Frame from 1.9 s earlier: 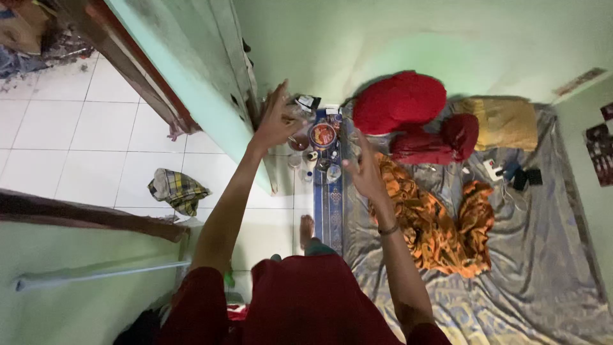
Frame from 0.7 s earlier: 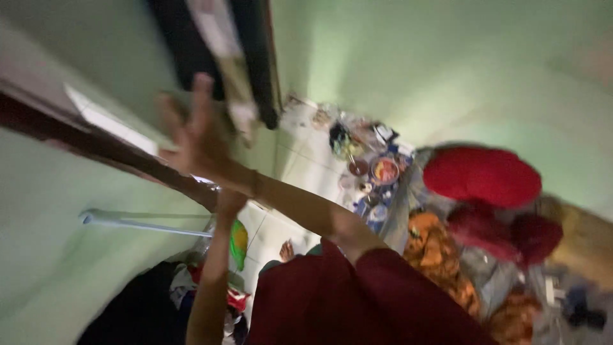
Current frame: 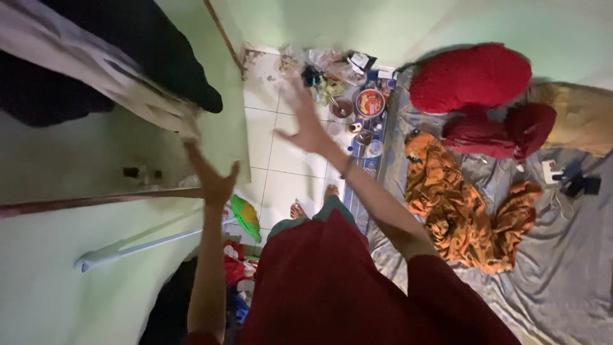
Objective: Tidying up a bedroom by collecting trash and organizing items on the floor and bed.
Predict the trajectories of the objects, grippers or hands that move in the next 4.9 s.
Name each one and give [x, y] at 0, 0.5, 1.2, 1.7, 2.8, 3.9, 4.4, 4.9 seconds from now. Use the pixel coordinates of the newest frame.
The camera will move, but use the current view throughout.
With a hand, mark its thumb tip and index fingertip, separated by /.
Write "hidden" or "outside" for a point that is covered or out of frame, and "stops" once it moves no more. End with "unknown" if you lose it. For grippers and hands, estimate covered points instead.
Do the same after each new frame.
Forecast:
left hand: [238, 162]/[193, 143] [324, 102]/[297, 64] [307, 41]/[299, 2] [298, 50]/[290, 18] [298, 95]/[298, 75] [298, 97]/[291, 80] [294, 83]/[283, 61] [293, 85]/[286, 63]
right hand: [273, 133]/[281, 87] [361, 89]/[392, 57] [344, 37]/[367, 6] [338, 37]/[359, 12] [311, 94]/[319, 72] [326, 83]/[329, 79] [318, 99]/[331, 91] [308, 100]/[329, 91]

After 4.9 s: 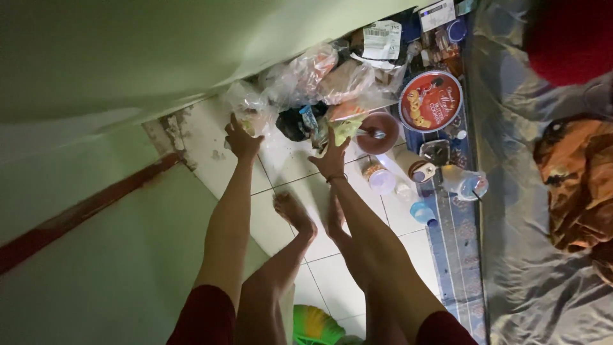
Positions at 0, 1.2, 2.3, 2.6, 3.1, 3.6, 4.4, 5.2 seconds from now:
yellow-green plastic bag: [340, 129] [311, 146] [323, 135] [333, 146] [343, 143] [335, 156] [316, 149] [348, 152]
plastic cup with orange residue: [251, 122] [271, 155] [305, 165] [312, 175] [324, 168] [311, 183] [307, 195] [338, 185]
clear plastic bag: [244, 99] [244, 99] [244, 99] [244, 99] [262, 130] [273, 142] [279, 144] [298, 178]
left hand: [265, 137]/[230, 111] [283, 172]/[257, 143] [313, 207]/[316, 161] [291, 186]/[269, 146] [263, 143]/[255, 134] [284, 181]/[290, 155] [311, 229]/[296, 153] [289, 116]/[308, 116]
right hand: [307, 160]/[335, 125] [325, 152]/[325, 139] [293, 179]/[308, 154] [305, 186]/[320, 160] [317, 178]/[332, 154] [302, 190]/[319, 165] [299, 213]/[310, 171] [347, 177]/[338, 163]

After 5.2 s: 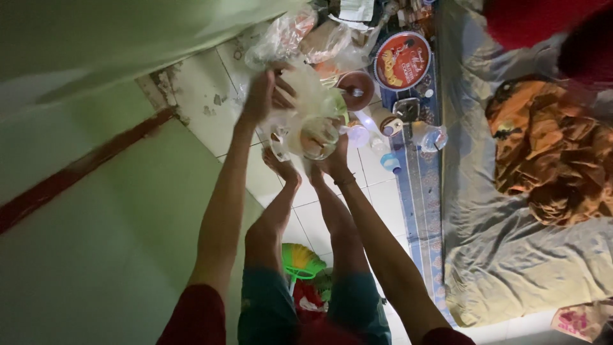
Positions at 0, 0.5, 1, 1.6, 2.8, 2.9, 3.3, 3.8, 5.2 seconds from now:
green door: [115, 259] [115, 259] [115, 259] [115, 259] [115, 259] [115, 259] [115, 259] [115, 259] outside
yellow-green plastic bag: [330, 107] [349, 107] [341, 107] [335, 115] outside outside outside outside hidden
plastic cup with orange residue: [318, 139] [338, 136] [331, 138] [317, 147] outside outside outside outside outside
white plastic bag with orange print: [284, 36] [291, 31] [276, 43] [241, 76] outside outside outside outside outside
left hand: [271, 70]/[291, 70] [271, 54]/[252, 44] [249, 65]/[245, 61] [230, 122]/[225, 122] outside outside outside outside outside
right hand: [327, 132]/[320, 119] [319, 143]/[336, 120] [313, 148]/[331, 122] [298, 163]/[329, 123] outside outside outside outside outside

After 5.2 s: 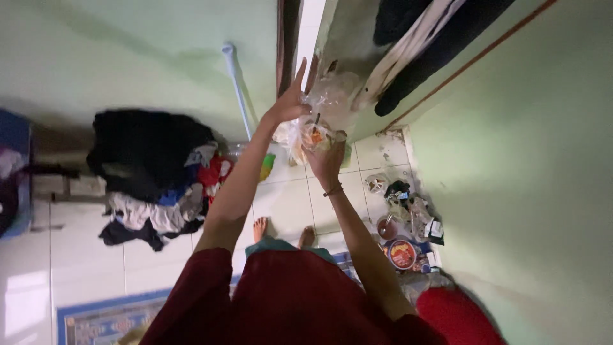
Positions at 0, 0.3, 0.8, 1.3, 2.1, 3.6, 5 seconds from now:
green door: [402, 62] [411, 59] [440, 112] [440, 137] [468, 140] [468, 140] hidden
plastic cup with orange residue: [317, 137] [316, 142] [329, 182] [340, 212] [303, 206] outside outside
white plastic bag with orange print: [333, 94] [333, 100] [352, 145] [366, 181] [331, 164] outside outside
left hand: [310, 112]/[303, 57] [309, 114]/[315, 72] [326, 156]/[344, 119] [342, 183]/[366, 150] [300, 172]/[330, 148] outside outside
right hand: [302, 146]/[322, 131] [298, 148]/[325, 138] [308, 184]/[339, 178] [323, 207]/[348, 207] [314, 199]/[314, 189] outside outside

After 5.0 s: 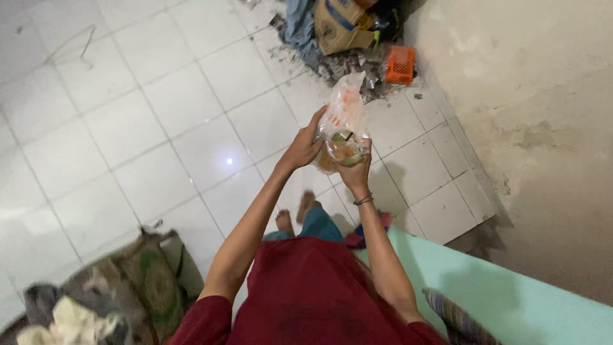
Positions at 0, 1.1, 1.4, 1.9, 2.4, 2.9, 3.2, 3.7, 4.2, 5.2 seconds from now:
yellow-green plastic bag: [349, 156] hidden hidden hidden hidden [327, 58] [324, 64] [324, 64] [324, 64] hidden
plastic cup with orange residue: [345, 148] [332, 43] [329, 55] [329, 61] [330, 56] [337, 50] [346, 79] [339, 76] hidden hidden
white plastic bag with orange print: [345, 105] [338, 23] [334, 36] [331, 47] [327, 37] [331, 44] [331, 44] [331, 44] [331, 44] hidden
left hand: [320, 140]/[326, 103] [319, 46]/[326, 27] [318, 57]/[324, 42] [316, 64]/[320, 52] [318, 51]/[315, 31] [317, 60]/[315, 40] [318, 56]/[317, 37] [318, 58]/[314, 37] [330, 46]/[328, 23] [321, 284]/[355, 313]
right hand: [330, 155]/[352, 140] [326, 44]/[338, 38] [321, 55]/[335, 52] [322, 61]/[333, 61] [321, 60]/[338, 52] [329, 53]/[338, 47] [342, 78]/[350, 76] [328, 81]/[348, 76] [350, 51]/[375, 46] [289, 306]/outside

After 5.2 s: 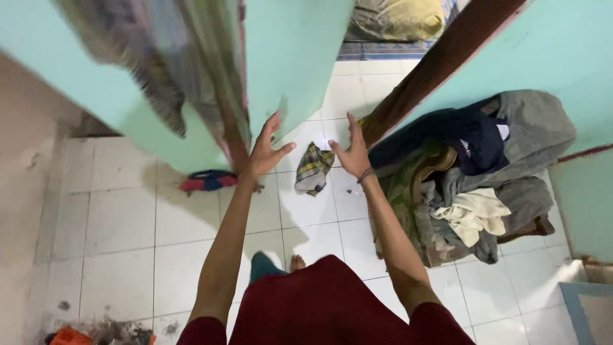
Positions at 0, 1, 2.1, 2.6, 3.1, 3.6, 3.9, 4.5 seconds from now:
green door: [292, 58] [292, 58] outside outside stops
left hand: [295, 146]/[277, 111] outside outside outside outside outside outside outside
right hand: [328, 142]/[350, 113] outside outside outside outside outside outside outside

